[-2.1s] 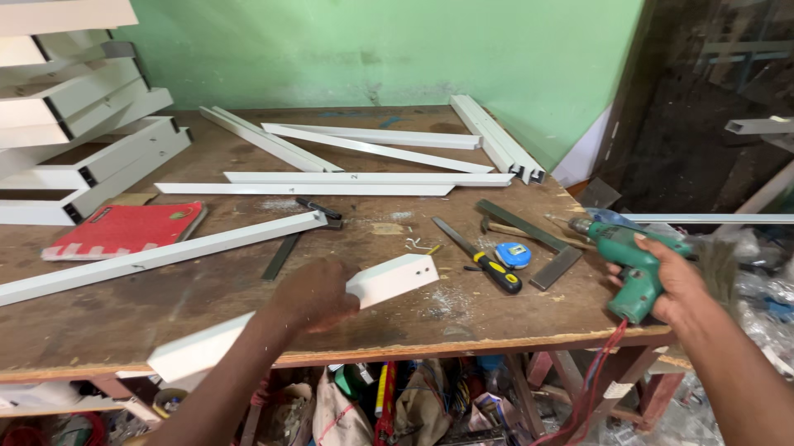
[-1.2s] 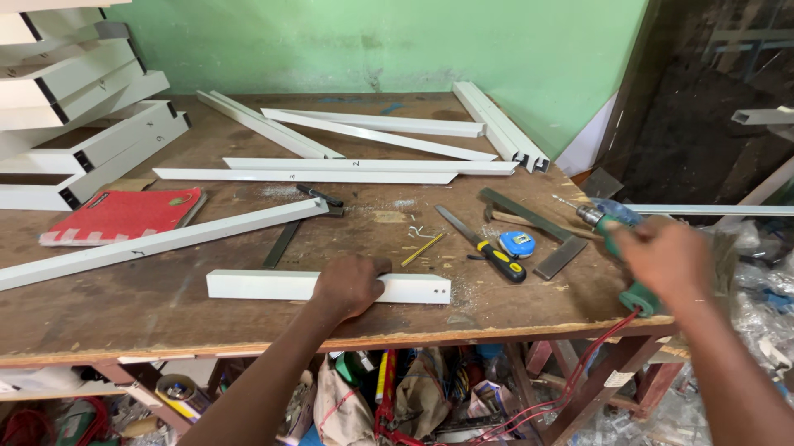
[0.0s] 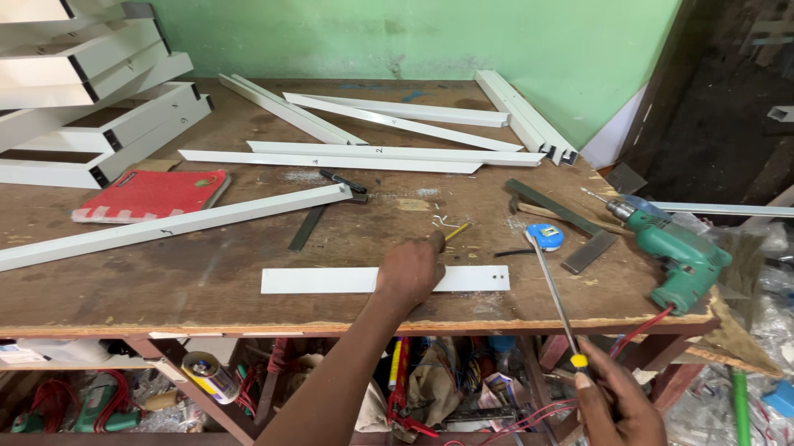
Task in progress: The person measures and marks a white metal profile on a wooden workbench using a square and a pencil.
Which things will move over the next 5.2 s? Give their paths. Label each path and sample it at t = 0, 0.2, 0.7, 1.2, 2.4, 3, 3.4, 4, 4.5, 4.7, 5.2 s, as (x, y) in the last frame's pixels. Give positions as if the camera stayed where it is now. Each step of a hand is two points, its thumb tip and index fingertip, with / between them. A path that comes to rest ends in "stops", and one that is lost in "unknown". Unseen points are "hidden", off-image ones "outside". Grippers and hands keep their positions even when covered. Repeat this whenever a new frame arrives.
metal file with black and yellow handle: (572, 344) (581, 356) (539, 364) (526, 346) (513, 309) (513, 324) (514, 309) (509, 328) (516, 296) (514, 333) (513, 295)
left hand: (434, 260)/(436, 251) (442, 287)/(440, 266) (443, 286)/(441, 267) (446, 286)/(440, 261) (450, 289)/(433, 275) (452, 288)/(436, 274) (449, 292)/(435, 272) (442, 283)/(436, 266) (451, 287)/(439, 268) stops
right hand: (582, 383)/(588, 347) (584, 401)/(593, 356) (558, 417)/(550, 388) (530, 370)/(524, 329) (517, 362)/(517, 320) (521, 362)/(519, 322) (519, 354)/(519, 317) (518, 364)/(513, 319) (518, 347)/(518, 314) (518, 364)/(515, 321) (514, 344)/(516, 311)

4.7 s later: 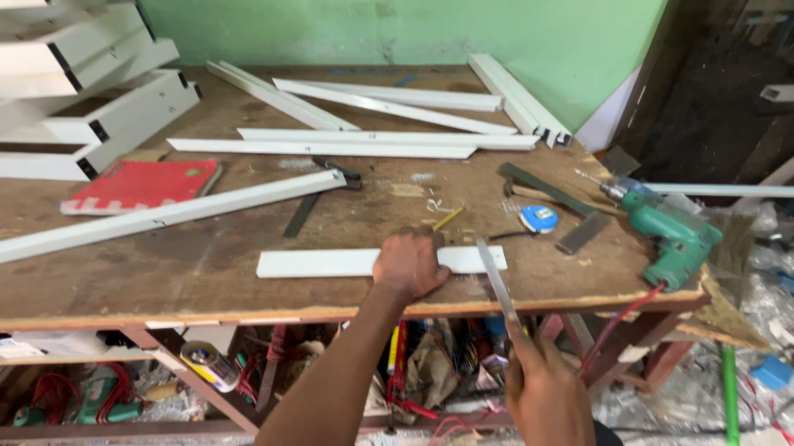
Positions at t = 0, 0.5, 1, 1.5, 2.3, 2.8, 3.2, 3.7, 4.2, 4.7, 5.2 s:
metal file with black and yellow handle: (509, 312) (507, 275) (528, 264) (522, 331) (512, 314) (513, 319) (511, 312) (499, 282) (500, 298) (525, 287) (545, 301)
right hand: (513, 343)/(509, 301) (509, 324)/(510, 291) (530, 304)/(534, 280) (526, 375)/(523, 334) (515, 358)/(513, 311) (512, 349)/(515, 304) (515, 330)/(509, 286) (504, 334)/(505, 294) (494, 334)/(496, 293) (525, 336)/(533, 295) (546, 347)/(561, 309)

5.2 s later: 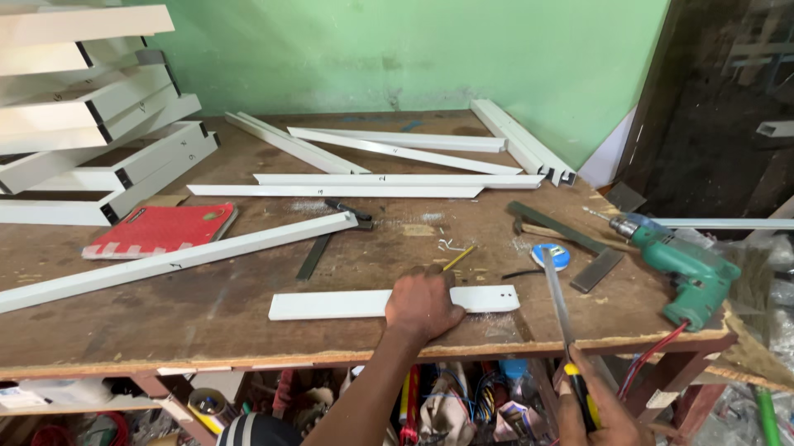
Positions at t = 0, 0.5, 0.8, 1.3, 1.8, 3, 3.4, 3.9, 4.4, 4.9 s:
metal file with black and yellow handle: (567, 341) hidden hidden hidden hidden (543, 377) (538, 380) (573, 361) (552, 369) (539, 348)
right hand: (572, 391)/(585, 349) (599, 403)/(605, 389) (605, 415)/(614, 397) (582, 405)/(592, 381) (586, 407)/(596, 377) (549, 416)/(551, 378) (549, 411)/(548, 375) (585, 407)/(585, 369) (566, 402)/(556, 353) (562, 399)/(551, 357)

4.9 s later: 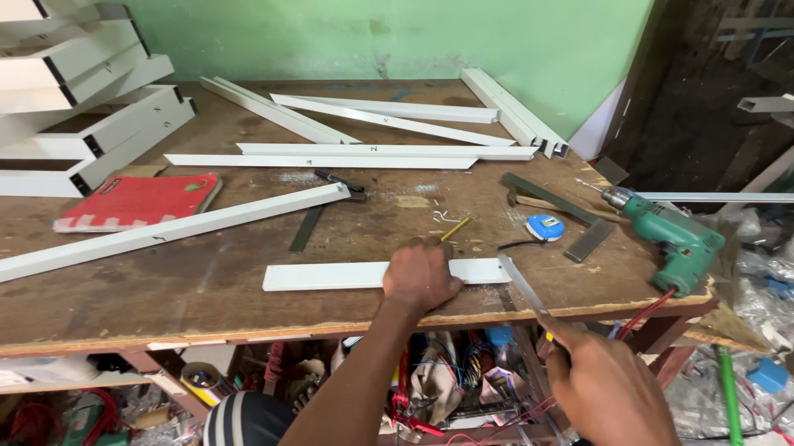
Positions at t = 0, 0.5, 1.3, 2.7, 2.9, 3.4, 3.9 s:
short white metal profile with drilled holes: (387, 275) (397, 275) (395, 274) (394, 279) (392, 281) (393, 277) (382, 226)
metal file with black and yellow handle: (545, 321) (556, 348) (554, 323) (518, 317) (529, 296) (530, 289) (547, 247)
left hand: (461, 286)/(445, 267) (462, 283)/(446, 266) (461, 282)/(446, 265) (464, 281)/(453, 259) (462, 284)/(442, 267) (461, 284)/(443, 268) (445, 218)/(433, 206)
right hand: (567, 371)/(556, 330) (554, 363)/(547, 316) (562, 378)/(561, 330) (524, 340)/(526, 296) (526, 344)/(532, 299) (535, 326)/(539, 295) (548, 279)/(557, 246)

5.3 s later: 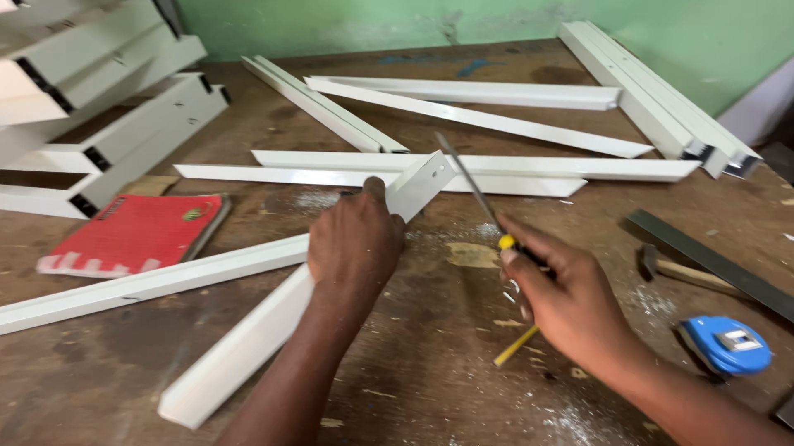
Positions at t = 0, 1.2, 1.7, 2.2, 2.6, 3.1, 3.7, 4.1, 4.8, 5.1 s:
short white metal profile with drilled holes: (316, 279) (351, 284) (357, 297) (356, 298) (355, 297) (353, 295) (348, 297) (337, 295) (335, 302) (335, 302)
metal file with black and yellow handle: (501, 232) (538, 263) stops
dark metal try square: (732, 273) (757, 295) (710, 265) (690, 248) (694, 240) (709, 286) (709, 286) (709, 286) hidden hidden
small hammer with wooden handle: (707, 280) (707, 280) (707, 280) (707, 280) (707, 280) (638, 242) (635, 270) (626, 255) (554, 273) (549, 289)
left hand: (390, 223)/(376, 210) (427, 263)/(424, 228) (445, 286)/(440, 257) (444, 288)/(438, 265) (442, 286)/(437, 258) (442, 282)/(441, 249) (421, 301)/(432, 274) (403, 304)/(419, 274) (408, 303)/(408, 280) (408, 304)/(404, 282)
right hand: (512, 267)/(507, 223) (688, 285)/(677, 265) (627, 252)/(625, 233) (622, 238)/(619, 221) (635, 242)/(633, 231) (650, 257)/(650, 236) (646, 271)/(652, 264) (632, 264)/(645, 262) (603, 282)/(570, 256) (599, 301)/(558, 283)

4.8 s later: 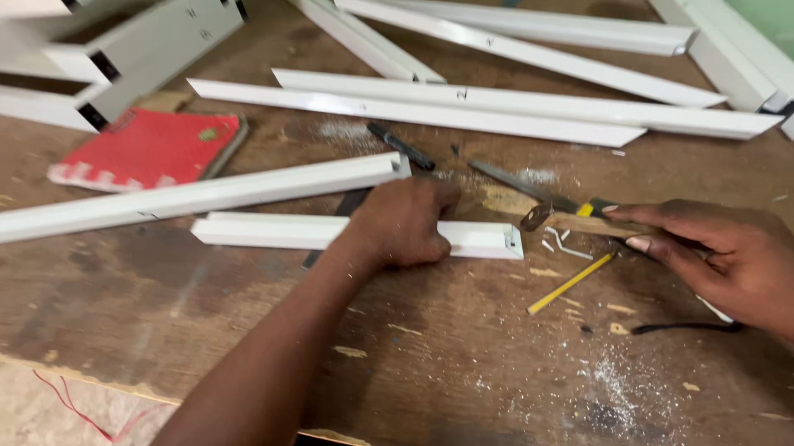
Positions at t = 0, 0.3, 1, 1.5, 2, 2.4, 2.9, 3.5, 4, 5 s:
small hammer with wooden handle: (602, 227) (570, 247) (583, 247) (582, 254) (593, 242) (619, 240) (637, 245) (624, 250) (640, 250) (656, 247)
right hand: (656, 242)/(622, 210) (643, 263)/(599, 241) (644, 261)/(600, 239) (646, 264)/(597, 242) (647, 256)/(605, 241) (654, 247)/(623, 226) (645, 258)/(611, 241) (642, 257)/(609, 239) (647, 252)/(618, 240) (639, 256)/(611, 235)

